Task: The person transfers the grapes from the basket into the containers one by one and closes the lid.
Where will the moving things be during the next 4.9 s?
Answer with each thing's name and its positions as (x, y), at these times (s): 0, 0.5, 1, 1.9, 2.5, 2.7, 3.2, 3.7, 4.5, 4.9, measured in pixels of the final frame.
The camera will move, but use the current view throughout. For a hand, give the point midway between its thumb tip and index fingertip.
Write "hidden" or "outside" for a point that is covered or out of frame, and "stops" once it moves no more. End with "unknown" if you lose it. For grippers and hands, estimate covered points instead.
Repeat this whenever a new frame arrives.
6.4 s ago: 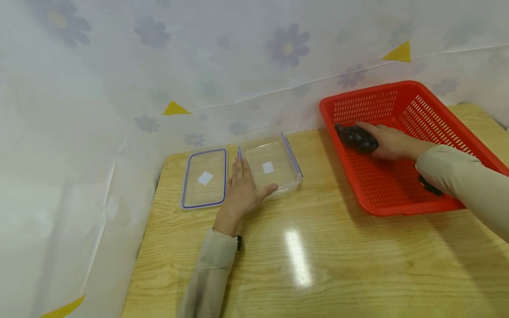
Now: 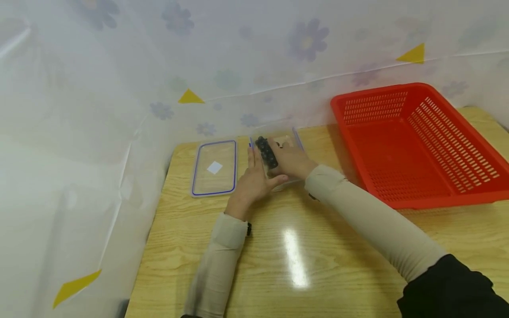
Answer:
bunch of dark grapes: (269, 154) (277, 158) (285, 155) stops
clear plastic lid with blue rim: (215, 168) (215, 168) (215, 168) (215, 168) (215, 168) (215, 167) (215, 168) (210, 161) (203, 155) (194, 142)
left hand: (273, 160) (273, 160) (273, 160) (222, 154) (202, 158) (202, 159) (201, 157) (195, 151) (178, 146) (166, 145)
right hand: (270, 155) (277, 142) (289, 134) (239, 154) (219, 161) (218, 162) (220, 162) (221, 145) (224, 132) (218, 128)

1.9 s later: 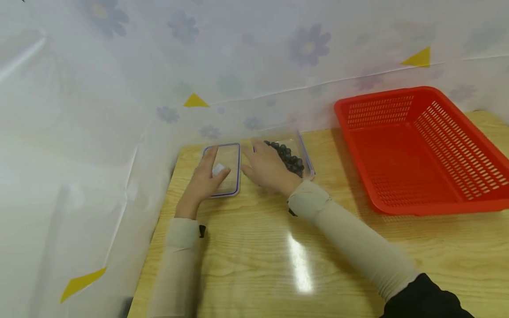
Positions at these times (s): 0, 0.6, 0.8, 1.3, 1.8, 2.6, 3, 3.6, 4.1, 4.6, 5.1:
clear plastic lid with blue rim: (220, 170) (220, 170) (219, 169) (219, 170) (214, 163) (207, 157) (198, 145) (201, 144) (215, 146) (232, 144) (253, 142)
left hand: (226, 156) (207, 160) (207, 161) (205, 159) (200, 153) (184, 149) (172, 147) (173, 152) (185, 146) (209, 140) (225, 134)
right hand: (242, 156) (223, 164) (222, 164) (224, 164) (225, 148) (228, 135) (222, 131) (223, 127) (237, 127) (253, 123) (274, 123)

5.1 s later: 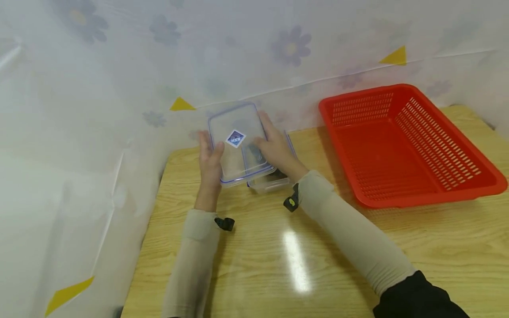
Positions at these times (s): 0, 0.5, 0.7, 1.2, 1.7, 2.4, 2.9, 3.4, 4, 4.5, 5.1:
clear plastic lid with blue rim: (239, 143) (259, 144) (262, 146) (267, 148) (268, 153) stops
left hand: (211, 137) (229, 133) (234, 134) (245, 136) (249, 140) (251, 144) stops
right hand: (260, 123) (282, 124) (286, 126) (292, 130) (291, 135) (289, 137) (291, 138) stops

